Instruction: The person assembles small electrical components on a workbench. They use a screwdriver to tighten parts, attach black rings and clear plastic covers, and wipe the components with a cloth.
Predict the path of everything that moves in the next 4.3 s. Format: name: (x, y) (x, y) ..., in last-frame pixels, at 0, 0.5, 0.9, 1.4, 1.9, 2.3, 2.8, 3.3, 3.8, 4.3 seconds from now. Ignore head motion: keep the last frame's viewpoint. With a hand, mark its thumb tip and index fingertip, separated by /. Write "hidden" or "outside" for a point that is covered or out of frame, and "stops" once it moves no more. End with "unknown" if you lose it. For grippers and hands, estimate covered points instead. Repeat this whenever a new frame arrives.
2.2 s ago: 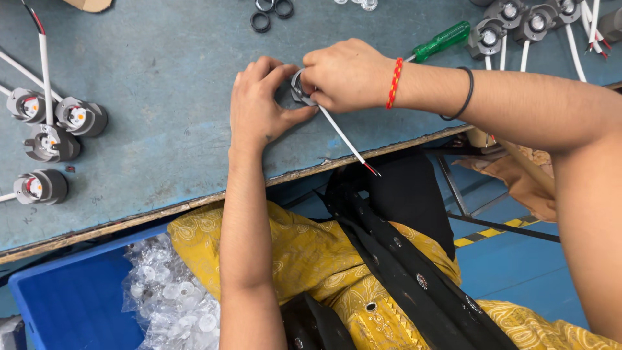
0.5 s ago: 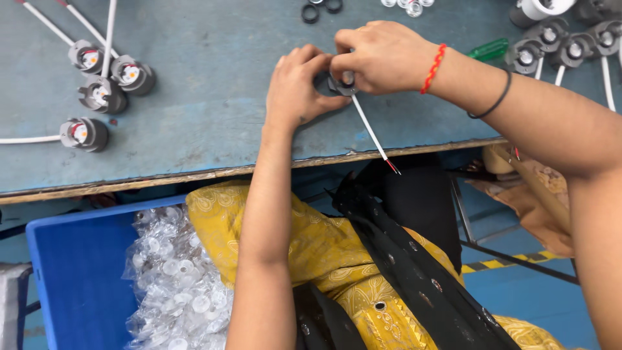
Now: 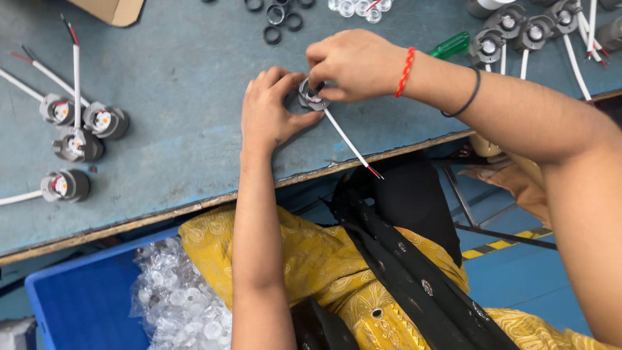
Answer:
clear plastic lens: hidden (314, 92) (311, 91) (309, 90) (325, 86) (360, 37) stops
beige cloth: hidden hidden hidden hidden hidden outside outside (25, 198) (328, 214) (339, 196)
left hand: (317, 112)/(303, 80) (317, 109)/(304, 76) (315, 104)/(301, 73) (313, 105)/(301, 75) (316, 114)/(297, 76) outside outside outside (233, 232)/(224, 193) (257, 206)/(273, 183)
right hand: (326, 95)/(320, 86) (334, 84)/(330, 76) (317, 96)/(316, 86) (315, 97)/(314, 82) (326, 89)/(330, 79) (389, 39)/(393, 36) (428, 53)/(431, 55) (355, 94)/(362, 65) (364, 207)/(346, 216) (378, 171)/(362, 160)

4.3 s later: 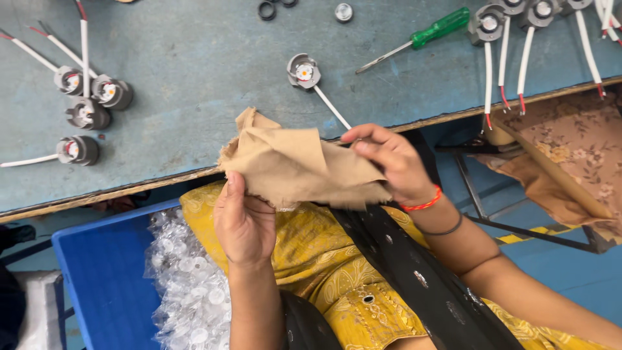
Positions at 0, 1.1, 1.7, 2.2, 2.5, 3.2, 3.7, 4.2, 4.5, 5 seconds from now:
beige cloth: (301, 167) (298, 152) (299, 194) (336, 223) (329, 220) (326, 211) (346, 258) (339, 225) (341, 223) (335, 222)
left hand: (232, 179)/(249, 157) (274, 174)/(265, 151) (283, 198)/(290, 177) (335, 226)/(337, 231) (325, 226)/(326, 230) (313, 225)/(315, 221) (325, 321)/(316, 318) (300, 234)/(315, 228) (341, 227)/(344, 221) (325, 219)/(327, 213)
right hand: (356, 147)/(343, 137) (370, 126)/(346, 122) (360, 237)/(349, 215) (351, 226)/(331, 202) (347, 233)/(336, 214) (347, 217)/(339, 219) (405, 283)/(405, 277) (379, 205)/(370, 208) (362, 220)/(364, 220) (354, 213)/(345, 209)

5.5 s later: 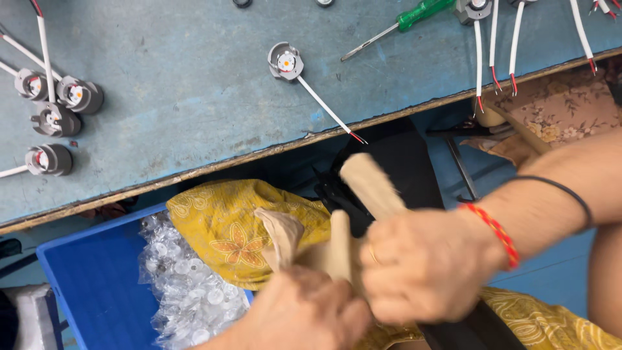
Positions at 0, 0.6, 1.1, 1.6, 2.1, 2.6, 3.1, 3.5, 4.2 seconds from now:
gray LED housing with white cable: (285, 61) (285, 61) (285, 61) (285, 61) (285, 61) (285, 61) (285, 61) (285, 61) (321, 89)
beige cloth: (335, 243) (352, 197) (336, 205) (334, 196) (309, 150) (261, 106) (339, 156) (336, 165) (378, 84)
left hand: (334, 320)/(327, 315) (358, 229)/(350, 197) (326, 199)/(335, 194) (337, 209)/(327, 191) (196, 210)/(185, 195) (136, 179)/(133, 175) (330, 213)/(318, 140) (331, 203)/(323, 193) (327, 109)/(309, 70)
right hand: (401, 303)/(406, 282) (368, 198)/(362, 197) (375, 177)/(369, 177) (357, 170)/(354, 162) (411, 100)/(402, 91) (407, 20)/(388, 27) (372, 95)/(357, 115) (387, 177)/(396, 125) (368, 77)/(369, 59)

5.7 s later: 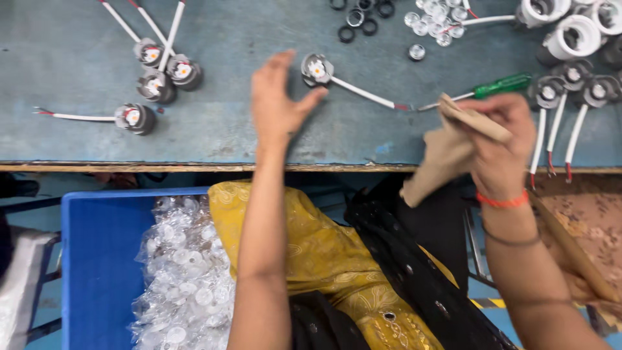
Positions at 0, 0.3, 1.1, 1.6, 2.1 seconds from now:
gray LED housing with white cable: (317, 69) (301, 56) stops
beige cloth: (449, 146) (446, 187) (369, 149) (364, 154) (379, 151)
gray LED housing with white cable: (184, 72) (188, 74) (320, 154) (323, 152) (326, 161)
left hand: (317, 90)/(287, 57) (217, 85)/(189, 78) (333, 163)/(315, 120) (338, 164)/(318, 121) (345, 168)/(314, 131)
right hand: (463, 122)/(482, 113) (464, 166)/(481, 154) (348, 164)/(332, 151) (354, 165)/(338, 151) (382, 131)/(380, 125)

